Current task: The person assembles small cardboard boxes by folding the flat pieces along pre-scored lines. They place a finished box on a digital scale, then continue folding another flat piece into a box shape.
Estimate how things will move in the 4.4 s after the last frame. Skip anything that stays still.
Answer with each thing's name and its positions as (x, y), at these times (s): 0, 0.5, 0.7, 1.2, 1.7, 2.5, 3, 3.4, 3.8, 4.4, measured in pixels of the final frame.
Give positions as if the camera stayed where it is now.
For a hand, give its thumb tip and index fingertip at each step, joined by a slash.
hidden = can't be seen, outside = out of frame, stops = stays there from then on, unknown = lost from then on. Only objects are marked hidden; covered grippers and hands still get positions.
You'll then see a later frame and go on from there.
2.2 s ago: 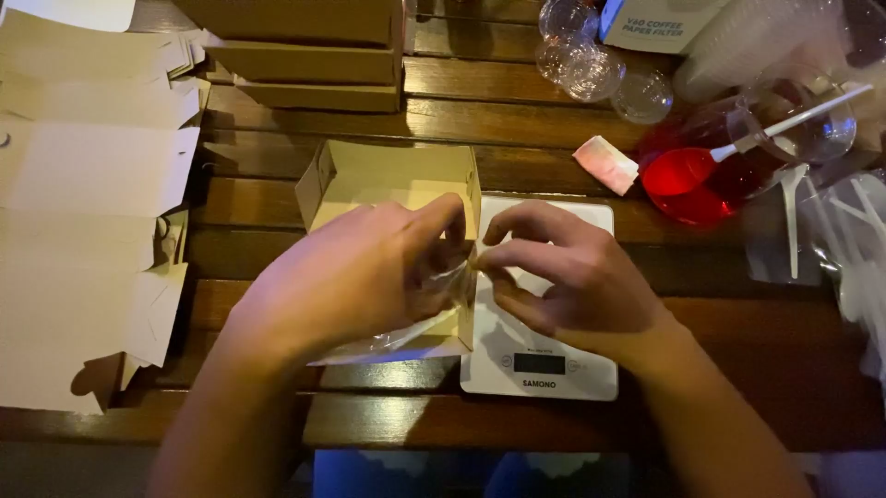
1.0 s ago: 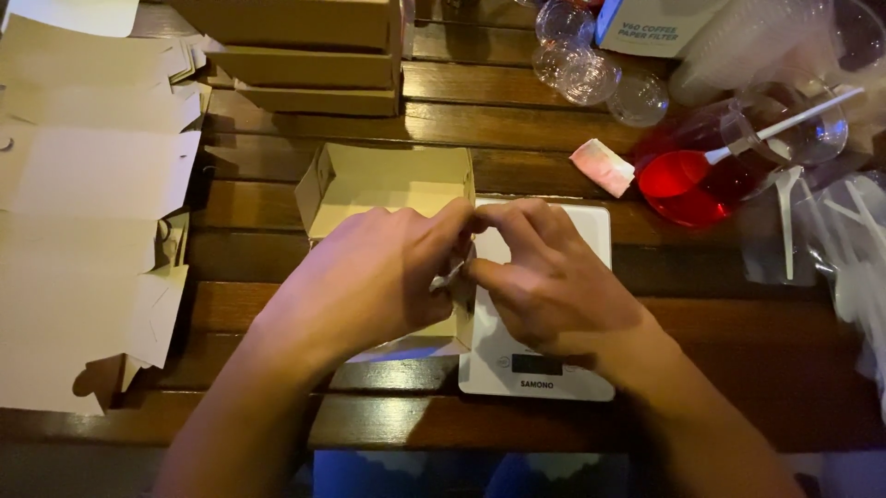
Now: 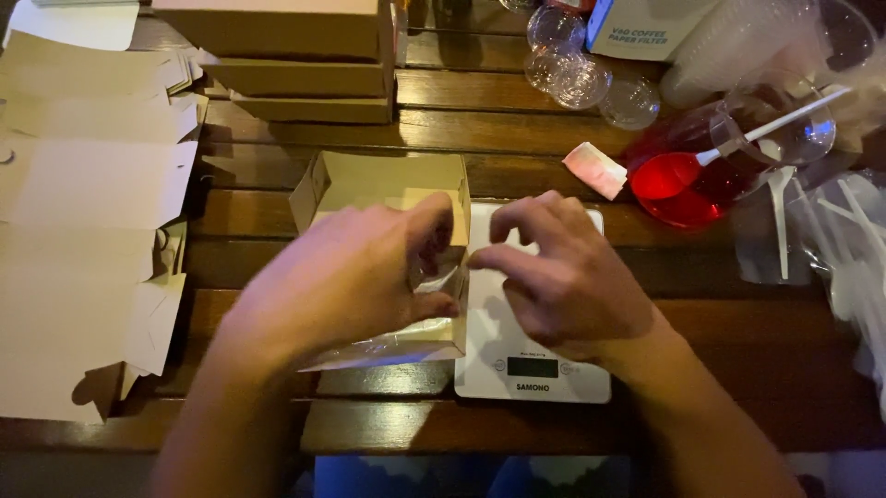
small brown cardboard box: (386, 257) (386, 257) (383, 262) (381, 261) (375, 285) (371, 310) stops
white plastic spoon in clear wrapper: (422, 293) (376, 317) (376, 317) (376, 317) (376, 317) (311, 342) (308, 345) (302, 346) hidden hidden
left hand: (453, 320)/(431, 257) (263, 158)/(250, 162) (297, 169)/(279, 190) (293, 215)/(265, 163) (283, 315)/(232, 191) (299, 369)/(230, 313) (306, 369)/(225, 313) (300, 370)/(232, 332) (302, 359)/(258, 338) (299, 355)/(233, 328)
right hand: (515, 266)/(476, 260) (488, 224)/(480, 174) (469, 239)/(464, 181) (479, 235)/(475, 202) (459, 338)/(451, 223) (424, 391)/(414, 327) (423, 366)/(402, 332) (399, 385)/(387, 338) (412, 358)/(389, 323) (401, 374)/(382, 328)

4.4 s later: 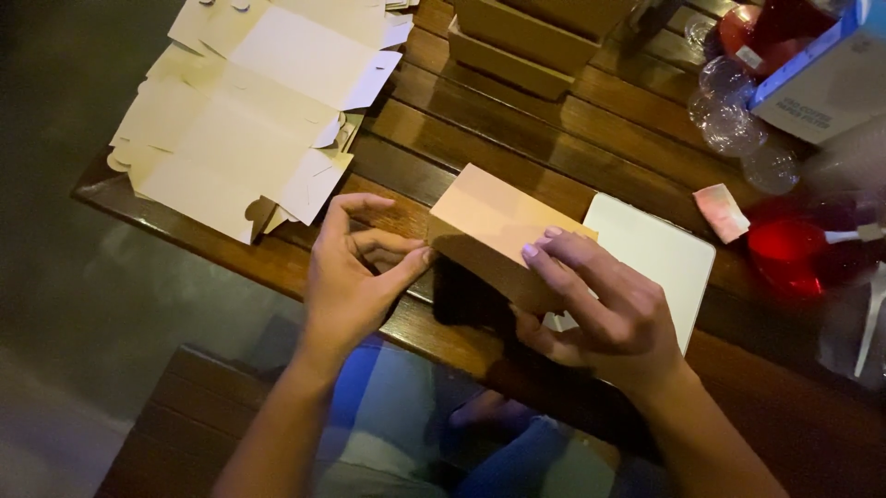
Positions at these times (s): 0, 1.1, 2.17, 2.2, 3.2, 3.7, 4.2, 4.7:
small brown cardboard box: (505, 241) (501, 240) (506, 236) (506, 236) (518, 217) (519, 217) (516, 214) (523, 209)
left hand: (434, 254)/(394, 209) (432, 256)/(381, 198) (429, 263)/(441, 223) (430, 265)/(442, 223) (486, 258)/(491, 224) (485, 262)/(503, 237) (530, 270)/(561, 216) (535, 257)/(569, 214)
right hand: (519, 302)/(531, 254) (514, 301)/(524, 257) (563, 322)/(585, 266) (564, 317)/(585, 259) (577, 268)/(614, 202) (579, 266)/(613, 214) (582, 261)/(612, 222) (588, 261)/(605, 203)

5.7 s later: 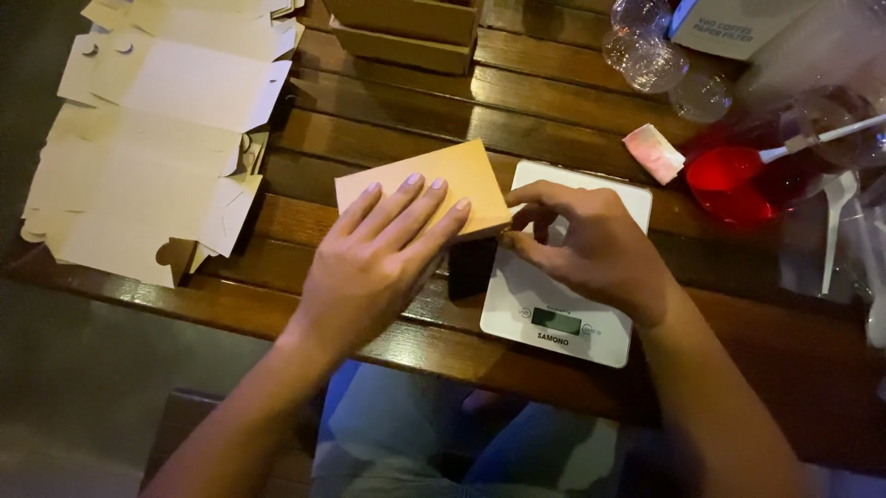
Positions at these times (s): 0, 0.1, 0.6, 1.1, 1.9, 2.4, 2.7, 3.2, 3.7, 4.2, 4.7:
small brown cardboard box: (424, 196) (413, 200) (413, 215) (417, 215) (415, 218) (403, 217) (401, 209) (397, 131) (393, 98) (391, 91) (391, 89)
left hand: (437, 249)/(464, 207) (420, 249)/(451, 212) (380, 216)/(387, 162) (392, 231)/(396, 179) (418, 235)/(393, 158) (446, 277)/(432, 204) (394, 249)/(445, 220) (403, 180)/(434, 148) (386, 145)/(428, 113) (400, 132)/(428, 107) (403, 136)/(427, 105)
right hand: (504, 243)/(501, 215) (496, 247)/(495, 221) (473, 245)/(452, 216) (469, 253)/(452, 214) (458, 274)/(452, 211) (480, 254)/(468, 182) (567, 233)/(514, 172) (552, 237)/(504, 183) (532, 254)/(496, 204) (517, 258)/(491, 209) (512, 261)/(488, 208)

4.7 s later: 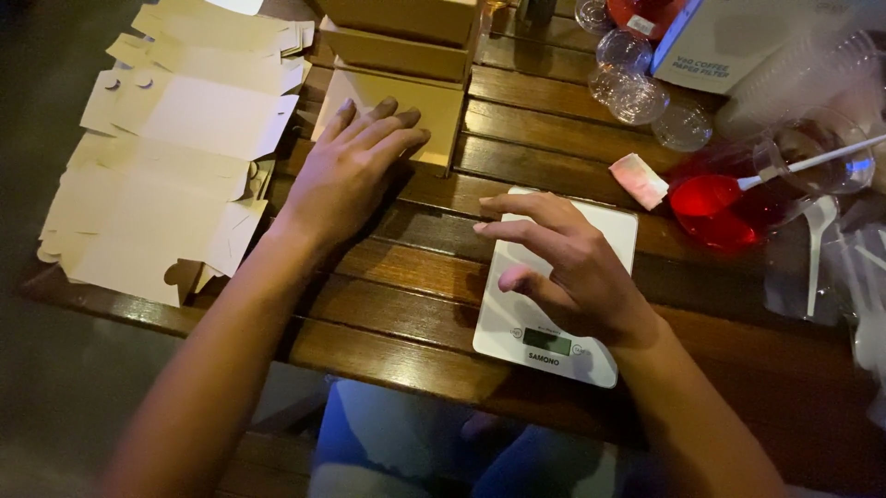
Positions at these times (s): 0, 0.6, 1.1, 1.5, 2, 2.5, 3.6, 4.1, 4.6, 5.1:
white digital scale: (556, 286) (556, 286) (556, 286) (556, 286) (556, 286) (560, 286) (536, 198) stops
left hand: (401, 164)/(423, 136) (417, 197)/(426, 137) (442, 194)/(436, 124) (445, 205)/(433, 120) (550, 405)/(568, 287) (538, 381)/(497, 243) (517, 284)/(491, 168) (512, 282)/(489, 173) stops
right hand: (499, 282)/(478, 232) (491, 283)/(475, 234) (490, 285)/(476, 235) (493, 287)/(477, 235) (678, 139)/(649, 163) (603, 246)/(640, 263) (566, 203)/(595, 216) (559, 204)/(591, 221) (558, 194)/(589, 225) (557, 192)/(587, 223)

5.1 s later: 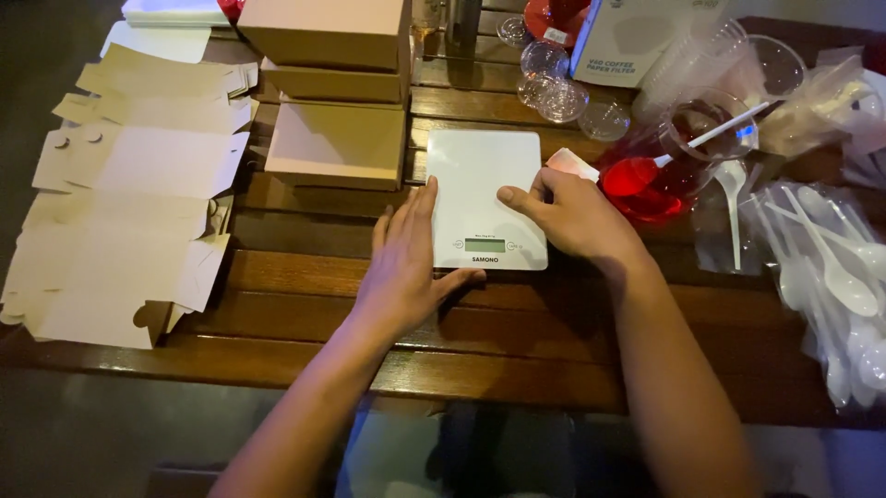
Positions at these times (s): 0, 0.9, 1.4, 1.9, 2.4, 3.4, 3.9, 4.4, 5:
white digital scale: (486, 198) (473, 171) (469, 166) (470, 155) (471, 127) (465, 95) stops
left hand: (476, 276)/(432, 180) (457, 249)/(404, 173) (455, 245)/(413, 174) (463, 255)/(434, 184) (565, 313)/(591, 274) (585, 303)/(603, 264) (585, 302)/(597, 265) (585, 302)/(597, 265) (566, 274)/(579, 253)
right hand: (501, 188)/(534, 213) (500, 259)/(513, 192) (505, 247)/(512, 191) (505, 230)/(515, 180) (501, 200)/(514, 162) (487, 162)/(506, 141) (483, 159)/(506, 145) (481, 159)/(505, 146) (495, 149)/(536, 133)

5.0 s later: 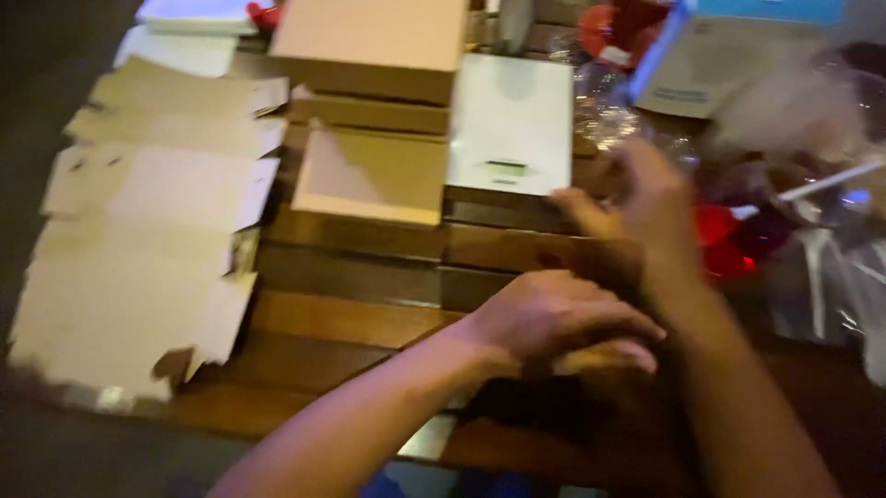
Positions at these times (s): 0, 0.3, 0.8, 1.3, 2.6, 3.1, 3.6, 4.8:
flat cardboard box blank: (150, 242) (150, 242) (150, 242) (152, 231) (478, 392) (533, 352) (548, 355) (539, 337)
left hand: (643, 363)/(657, 335) (614, 360)/(625, 320) (277, 256)/(233, 227) (208, 267)/(174, 221) (582, 464)/(612, 413) (527, 255)/(557, 184) (507, 256)/(519, 229) (531, 232)/(531, 187)
right hand: (549, 192)/(599, 177) (581, 296)/(614, 288) (551, 291)/(561, 275) (559, 291)/(560, 273) (558, 273)/(544, 252) (629, 240)/(633, 199) (624, 238)/(630, 220) (637, 265)/(648, 226)

